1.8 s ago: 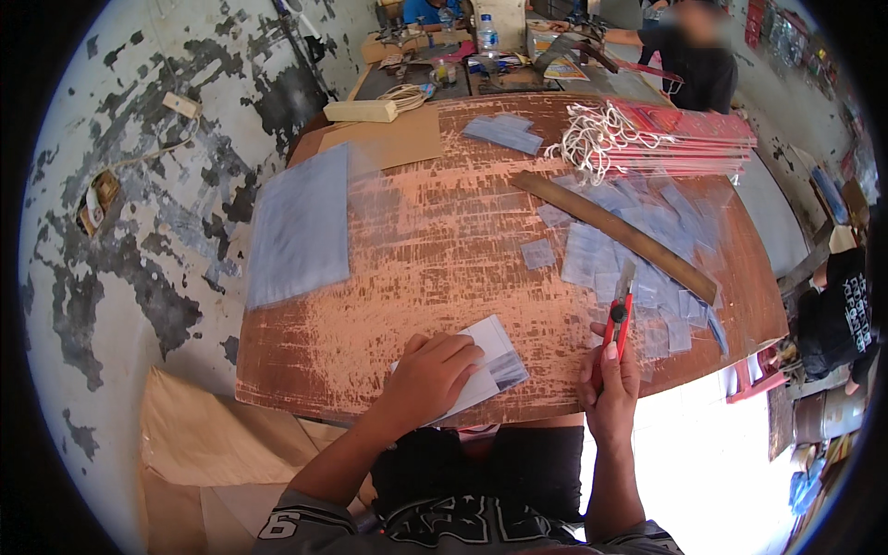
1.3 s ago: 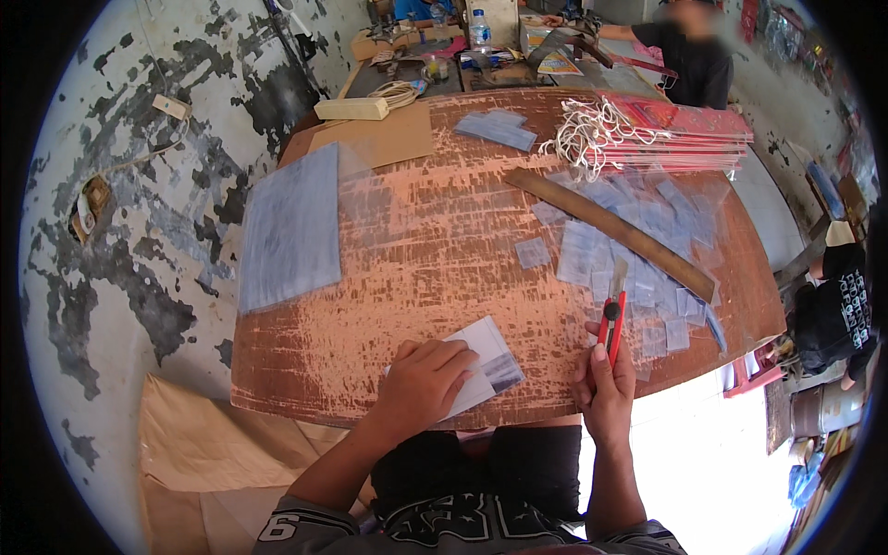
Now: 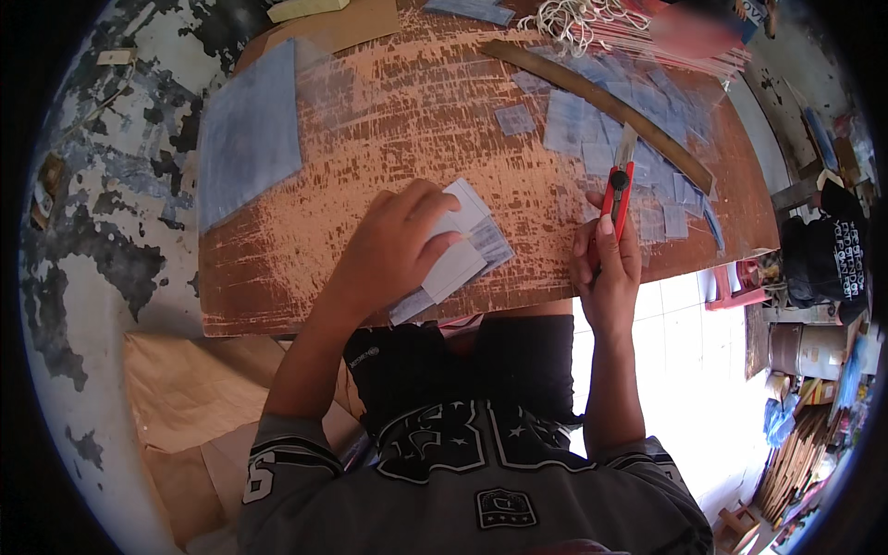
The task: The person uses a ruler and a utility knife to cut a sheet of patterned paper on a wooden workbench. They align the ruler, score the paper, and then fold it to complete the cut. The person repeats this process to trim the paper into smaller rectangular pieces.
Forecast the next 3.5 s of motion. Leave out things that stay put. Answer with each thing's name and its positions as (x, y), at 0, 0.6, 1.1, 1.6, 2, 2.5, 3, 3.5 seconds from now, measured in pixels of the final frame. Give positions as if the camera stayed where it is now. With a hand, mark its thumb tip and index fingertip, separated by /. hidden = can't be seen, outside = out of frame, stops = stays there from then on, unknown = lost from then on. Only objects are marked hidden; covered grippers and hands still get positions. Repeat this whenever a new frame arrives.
red utility knife: (617, 191) (616, 190) (617, 190) (613, 189) (601, 170) (587, 184) (589, 198) (589, 198)
white paper template: (438, 243) (432, 239) (430, 243) (418, 231) (363, 189) (344, 191) stops
small stack of translucent plastic sheets: (472, 259) (472, 259) (472, 259) (472, 259) (472, 259) (472, 259) (435, 254) (433, 255)
left hand: (450, 234)/(449, 210) (381, 250)/(376, 230) (402, 286)/(378, 233) (379, 266)/(366, 224) (319, 220)/(309, 200) (348, 260)/(338, 238) (364, 288)/(352, 265) (369, 293)/(358, 269)
right hand: (608, 217)/(591, 195) (593, 222)/(591, 196) (590, 225)/(592, 196) (591, 222)/(588, 198) (596, 205)/(587, 196) (589, 203)/(605, 187) (533, 234)/(531, 217) (517, 243)/(509, 227)

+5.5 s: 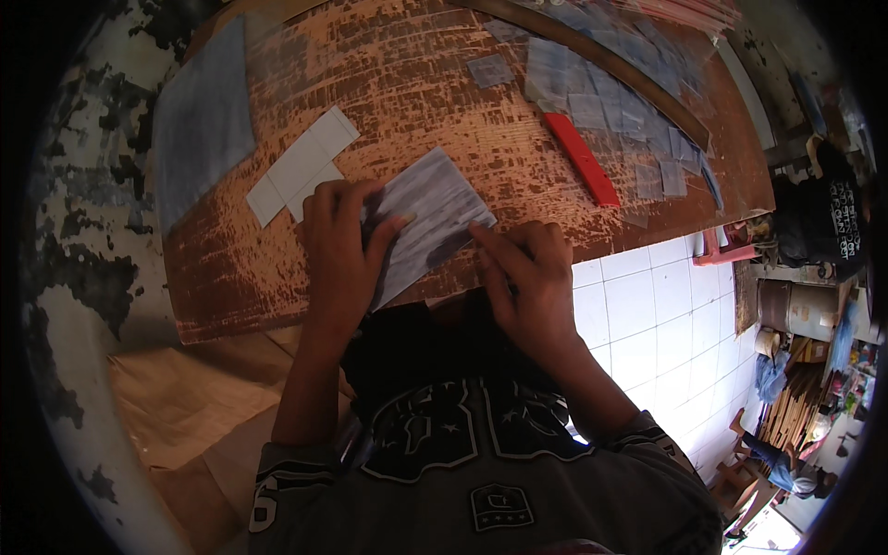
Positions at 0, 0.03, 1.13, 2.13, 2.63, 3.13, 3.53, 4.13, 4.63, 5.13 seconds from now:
small stack of translucent plastic sheets: (420, 225) (420, 225) (412, 229) (411, 172) (419, 155) (412, 177) (408, 183) (451, 213) (443, 209) (440, 207)
left hand: (400, 220)/(378, 189) (400, 219)/(379, 189) (397, 185)/(376, 185) (365, 158)/(361, 158) (368, 155)/(360, 162) (361, 163)/(351, 182) (366, 188)/(355, 190) (393, 190)/(379, 168) stops
right hand: (489, 260)/(480, 229) (490, 260)/(481, 229) (487, 255)/(481, 227) (490, 214)/(499, 175) (471, 176)/(458, 179) (459, 174)/(448, 187) (456, 188)/(459, 204) (485, 193)/(487, 203) (522, 227)/(523, 210) (489, 271)/(490, 250)

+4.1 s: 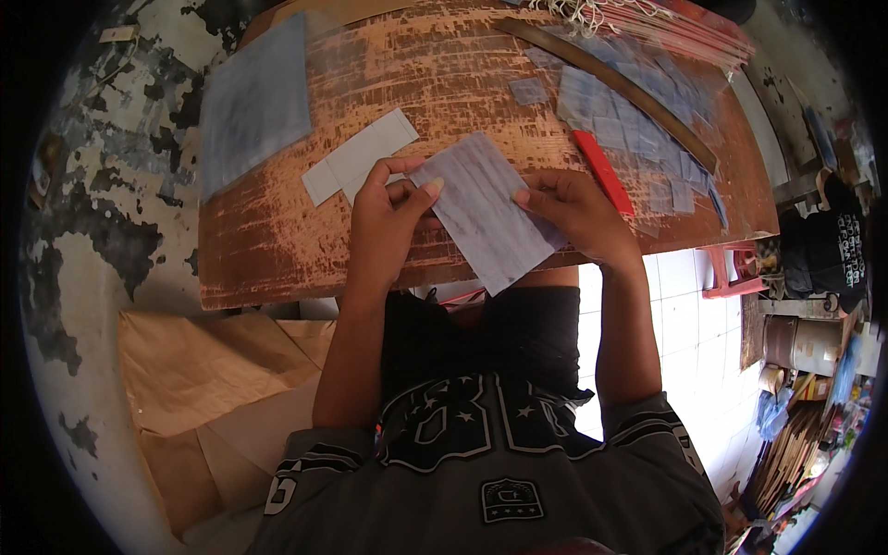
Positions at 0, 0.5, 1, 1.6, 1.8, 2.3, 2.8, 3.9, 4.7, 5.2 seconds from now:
long brown ruler: (617, 82) (617, 82) (617, 82) (617, 82) (617, 82) (613, 76) (618, 72) (499, 217) stops
left hand: (438, 183)/(426, 164) (435, 180)/(421, 160) (434, 183)/(419, 164) (453, 207)/(446, 188) (451, 214)/(443, 196) (452, 223)/(447, 198) (447, 225)/(444, 202) (443, 222)/(417, 183) (453, 231)/(435, 183) (455, 234)/(440, 185)
right hand: (518, 195)/(517, 206) (548, 227)/(550, 212) (515, 266)/(517, 246) (516, 262)/(519, 247) (533, 252)/(538, 237) (665, 130)/(674, 108) (671, 117)/(679, 116) (547, 352)/(566, 285) (542, 353)/(559, 287) (536, 357)/(555, 292)

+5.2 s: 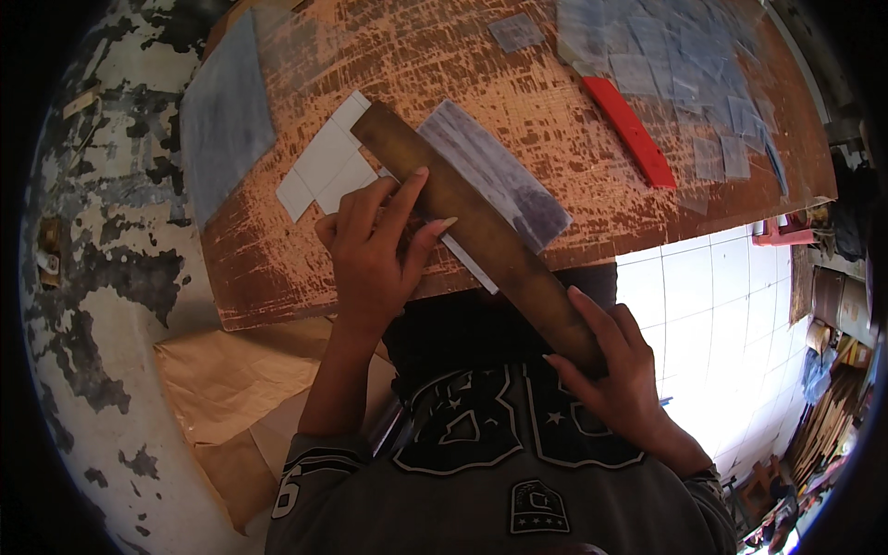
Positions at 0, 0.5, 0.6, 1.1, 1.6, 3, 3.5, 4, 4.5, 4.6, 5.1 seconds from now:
red utility knife: (627, 128) (627, 128) (627, 128) (627, 128) (627, 128) (624, 170) (555, 260) (550, 264) (583, 305) (585, 305) (553, 265)
left hand: (449, 229)/(422, 174) (445, 227)/(421, 174) (446, 226)/(420, 174) (443, 225)/(421, 175) (450, 227)/(419, 174) (496, 241)/(431, 173) stops
right hand: (558, 361)/(577, 289) (557, 363)/(576, 291) (556, 362)/(575, 290) (558, 359)/(579, 286) (559, 360)/(579, 288) (644, 213)/(642, 152) (609, 303)/(581, 250) (605, 314)/(574, 257) (630, 355)/(606, 298) (634, 351)/(609, 298) (605, 315)/(581, 259)

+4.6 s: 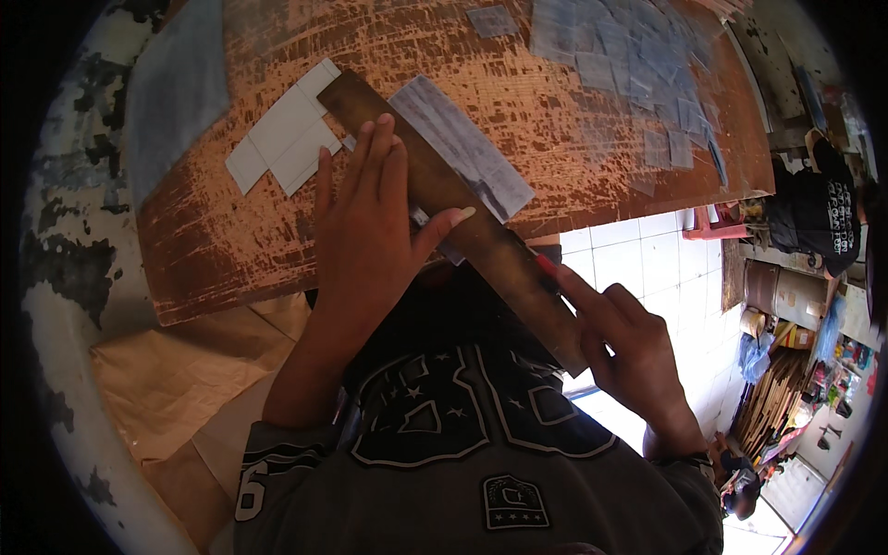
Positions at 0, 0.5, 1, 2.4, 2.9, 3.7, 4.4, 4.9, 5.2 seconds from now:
red utility knife: (552, 273) (526, 232) (524, 232) (655, 65) stops
white paper template: (286, 130) (286, 130) (286, 130) (286, 130) (286, 130) (278, 100) stops
long brown ruler: (450, 216) (449, 218) (449, 218) (459, 214) (470, 160) (576, 47) (588, 67) stops
left hand: (458, 215)/(396, 145) (459, 215)/(395, 143) (461, 217)/(395, 142) (462, 218)/(389, 144) (422, 201)/(360, 130) (316, 159)/(300, 117) (349, 250)/(364, 191) (344, 249)/(371, 191) (352, 246)/(370, 190)
right hand: (594, 320)/(570, 269) (568, 285)/(547, 230) (564, 285)/(544, 232) (591, 227)/(614, 198) (545, 291)/(589, 244) (614, 117)/(636, 87) (485, 128)/(498, 125) stops

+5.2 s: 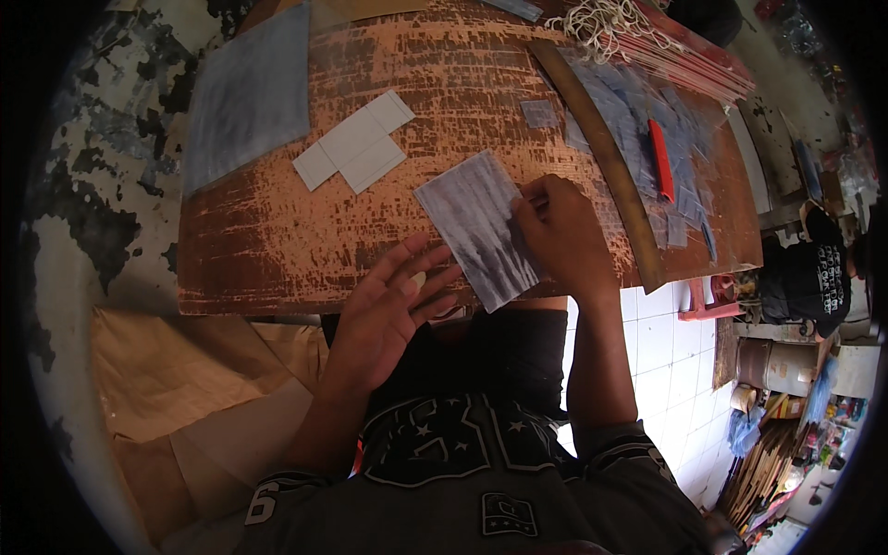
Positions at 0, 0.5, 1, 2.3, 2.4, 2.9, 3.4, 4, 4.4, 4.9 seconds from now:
small stack of translucent plastic sheets: (486, 229) (490, 223) (485, 186) (487, 206) (486, 213) (501, 202) (518, 174) (486, 223) stops
left hand: (411, 278)/(424, 238) (410, 275)/(422, 238) (446, 199)/(438, 175) (464, 224)/(464, 212) (467, 229)/(467, 222) (477, 211)/(468, 192) (439, 229)/(438, 215) (405, 224)/(400, 211) (388, 226)/(379, 216) (390, 237)/(383, 226)
right hand: (520, 203)/(529, 201) (517, 197)/(516, 198) (522, 186)/(515, 177) (503, 215)/(490, 201) (502, 222)/(491, 211) (513, 233)/(510, 220) (530, 204)/(508, 202) (537, 229)/(538, 213) (546, 227)/(555, 205) (546, 231)/(555, 213)

